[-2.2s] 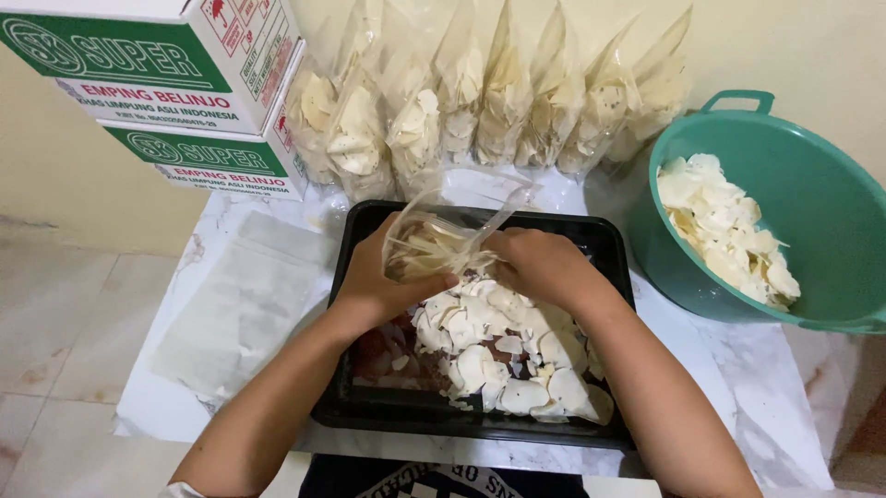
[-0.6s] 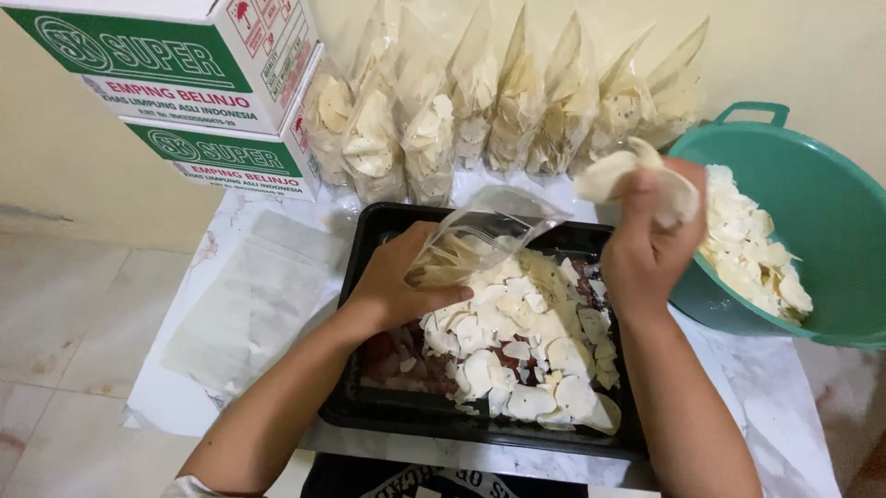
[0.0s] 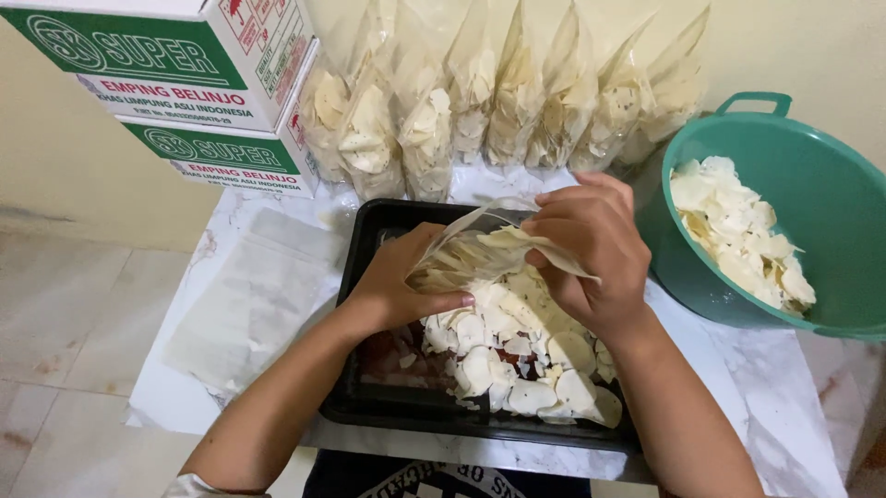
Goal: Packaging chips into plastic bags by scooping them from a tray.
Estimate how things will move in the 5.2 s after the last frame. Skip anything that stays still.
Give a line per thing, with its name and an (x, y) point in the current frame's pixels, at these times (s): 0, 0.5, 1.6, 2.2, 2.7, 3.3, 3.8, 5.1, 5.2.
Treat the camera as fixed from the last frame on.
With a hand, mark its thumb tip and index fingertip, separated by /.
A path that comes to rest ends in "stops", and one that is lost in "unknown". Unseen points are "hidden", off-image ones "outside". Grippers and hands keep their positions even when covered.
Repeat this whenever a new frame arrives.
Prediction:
clear plastic zip bag of chips: (471, 252) (472, 256) (489, 272) (456, 250) (456, 241) (460, 242) (468, 247) (450, 230) (450, 230)
left hand: (470, 303)/(459, 243) (471, 304)/(460, 241) (464, 325)/(462, 246) (464, 304)/(452, 231) (466, 331)/(459, 246) (463, 323)/(452, 207) (473, 326)/(462, 212) (468, 298)/(444, 206) (469, 297)/(445, 206)
right hand: (524, 251)/(522, 222) (526, 245)/(530, 222) (518, 310)/(541, 252) (521, 247)/(553, 147) (457, 320)/(476, 215) (482, 317)/(464, 232) (491, 323)/(478, 230) (528, 266)/(517, 254) (524, 267)/(517, 256)

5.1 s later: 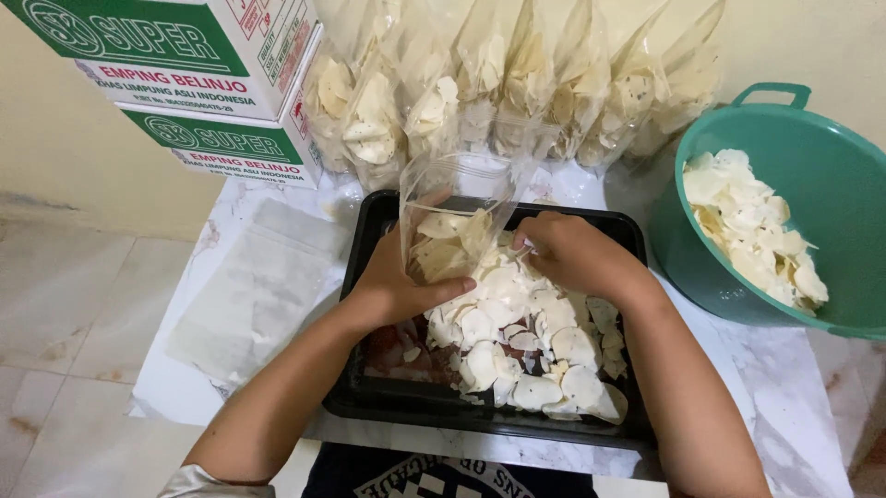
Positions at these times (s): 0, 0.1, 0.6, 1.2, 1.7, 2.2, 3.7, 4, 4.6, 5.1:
clear plastic zip bag of chips: (454, 221) (454, 222) (455, 219) (455, 219) (449, 220) (505, 284) (445, 201) (448, 207) (459, 238) (512, 281)
handful of pale chips: hidden hidden hidden hidden hidden hidden hidden (504, 277) (573, 197) (623, 236)
left hand: (472, 291)/(447, 197) (473, 290)/(448, 197) (474, 287)/(446, 194) (473, 284)/(446, 193) (471, 285)/(445, 198) (465, 353)/(492, 263) (471, 277)/(443, 199) (469, 283)/(441, 192) (479, 301)/(466, 214) (468, 345)/(488, 253)
right hand: (532, 259)/(522, 247) (529, 259)/(522, 248) (522, 273)/(515, 251) (521, 294)/(511, 269) (525, 248)/(530, 245) (488, 246)/(487, 226) (505, 330)/(484, 251) (512, 296)/(501, 264) (561, 212)/(565, 194) (608, 240)/(632, 224)

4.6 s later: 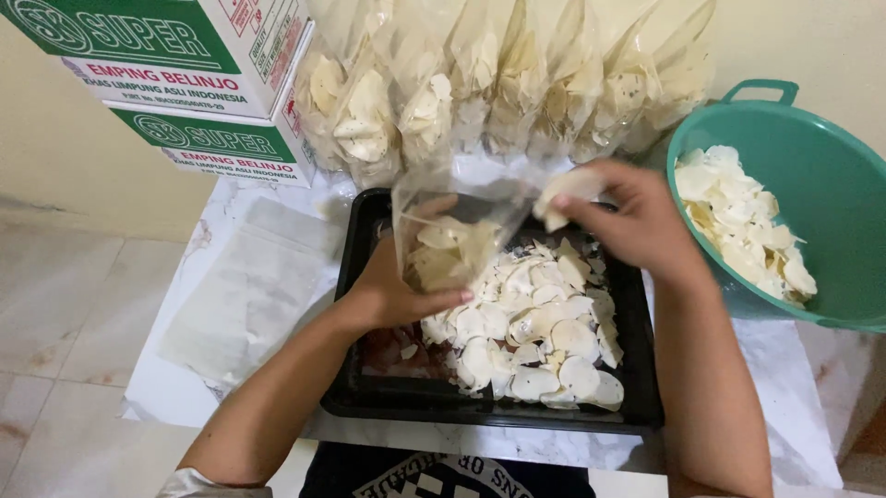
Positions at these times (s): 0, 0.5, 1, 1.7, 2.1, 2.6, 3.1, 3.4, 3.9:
clear plastic zip bag of chips: (454, 235) (508, 278) (504, 279) (457, 244) (447, 225) (461, 227) (470, 235) (504, 271) (503, 272)
handful of pale chips: (568, 194) (618, 232) (604, 242) hidden hidden hidden hidden hidden hidden
handful of pale chips: hidden hidden hidden hidden hidden hidden (554, 233) (638, 179) (575, 228)
left hand: (475, 298)/(461, 212) (464, 342)/(484, 251) (464, 342)/(484, 251) (457, 336)/(452, 220) (460, 300)/(448, 208) (461, 304)/(452, 206) (467, 307)/(467, 223) (461, 353)/(489, 256) (464, 352)/(487, 258)
right hand: (556, 209)/(560, 191) (603, 236)/(627, 220) (590, 247)/(572, 235) (494, 357)/(502, 229) (551, 287)/(538, 237) (544, 282)/(537, 273) (561, 244)/(553, 242) (655, 179)/(681, 167) (583, 234)/(594, 225)

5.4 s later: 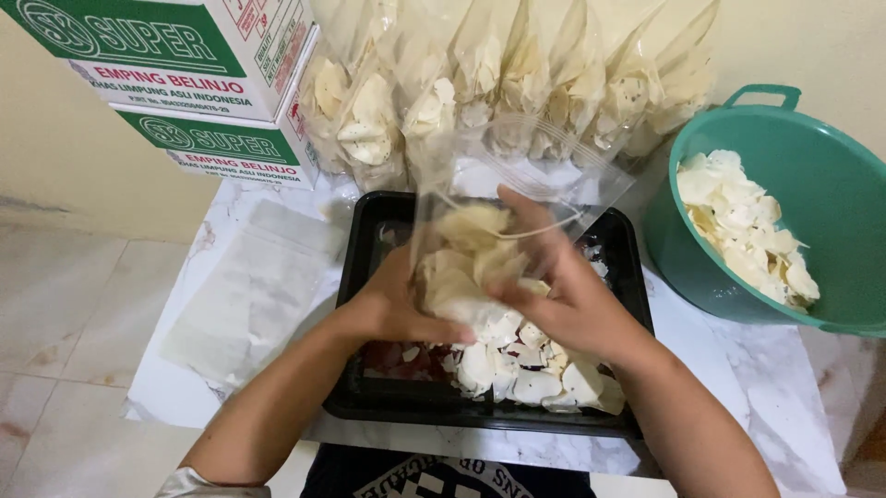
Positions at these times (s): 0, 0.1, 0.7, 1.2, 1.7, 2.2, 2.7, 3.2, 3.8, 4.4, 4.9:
clear plastic zip bag of chips: (487, 228) (458, 243) (457, 243) (443, 198) (453, 202) (447, 197) (434, 191) (487, 245) (510, 260) (509, 257) (459, 233)
handful of pale chips: hidden hidden hidden hidden hidden (500, 269) (517, 254) (611, 160) (616, 178) hidden hidden
left hand: (467, 346)/(474, 233) (467, 317)/(454, 213) (460, 326)/(462, 253) (476, 265)/(427, 213) (471, 295)/(443, 219) (465, 281)/(439, 228) (470, 285)/(440, 212) (486, 328)/(469, 251) (467, 341)/(479, 241) (468, 343)/(481, 239) (465, 329)/(459, 229)
right hand: (495, 287)/(502, 187) (480, 301)/(533, 167) (483, 335)/(479, 234) (508, 358)/(489, 258) (484, 321)/(489, 289) (505, 284)/(502, 264) (514, 273)/(510, 255) (625, 169)/(636, 152) (629, 184)/(647, 171) (605, 197)/(596, 193) (461, 353)/(460, 235)

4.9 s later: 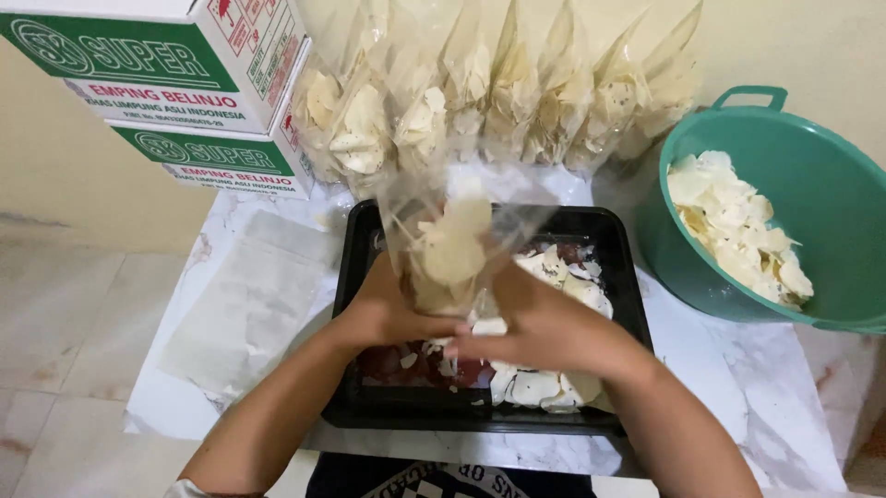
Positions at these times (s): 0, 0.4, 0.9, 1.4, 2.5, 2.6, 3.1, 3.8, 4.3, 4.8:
clear plastic zip bag of chips: (454, 238) (465, 243) (452, 252) (456, 224) (463, 212) (462, 212) (462, 212) (512, 267) stops
handful of pale chips: hidden hidden hidden hidden hidden hidden (509, 270) (699, 157) (625, 201) (618, 215)
left hand: (462, 333)/(454, 234) (467, 338)/(463, 240) (464, 347)/(477, 271) (463, 328)/(460, 243) (472, 304)/(434, 231) (476, 306)/(441, 229) (472, 306)/(437, 231) (466, 348)/(480, 251) stops
right hand: (458, 356)/(456, 239) (465, 330)/(482, 194) (475, 331)/(498, 189) (484, 315)/(469, 223) (516, 305)/(502, 282) (516, 304)/(506, 283) (510, 283)/(505, 270) (689, 167)/(695, 152) (604, 230)/(620, 187) (607, 226)/(604, 208)

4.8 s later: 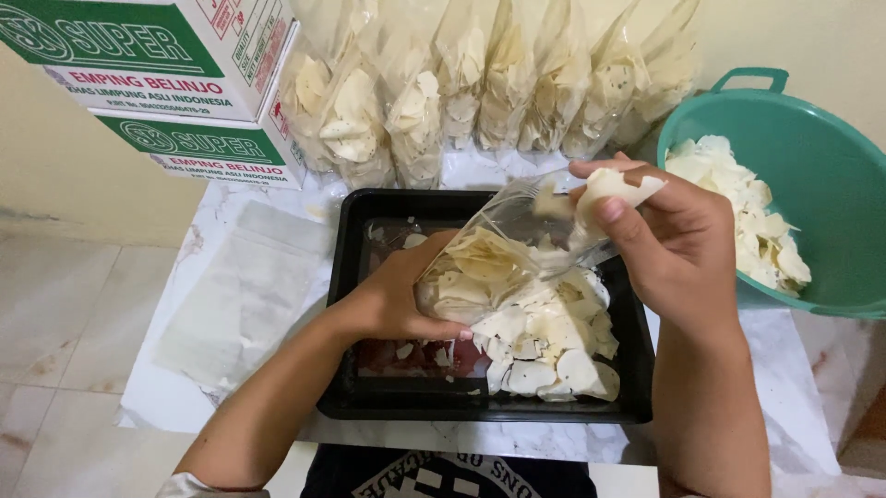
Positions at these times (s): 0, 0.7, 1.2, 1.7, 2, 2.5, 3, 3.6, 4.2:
clear plastic zip bag of chips: (501, 256) (505, 259) (465, 236) (451, 223) (441, 221) (447, 214) (426, 195) (429, 199) (441, 208)
left hand: (460, 340)/(472, 242) (459, 343)/(474, 243) (458, 357)/(468, 231) (459, 332)/(454, 225) (450, 329)/(444, 218) (448, 307)/(438, 231) (463, 275)/(421, 228) (460, 279)/(434, 226) (454, 294)/(436, 229)
right hand: (599, 210)/(595, 192) (615, 212)/(580, 210) (487, 374)/(482, 197) (500, 276)/(553, 123) (469, 309)/(509, 146) (523, 221)/(490, 159) (497, 299)/(514, 250) (513, 310)/(518, 249) (515, 285)/(502, 270)

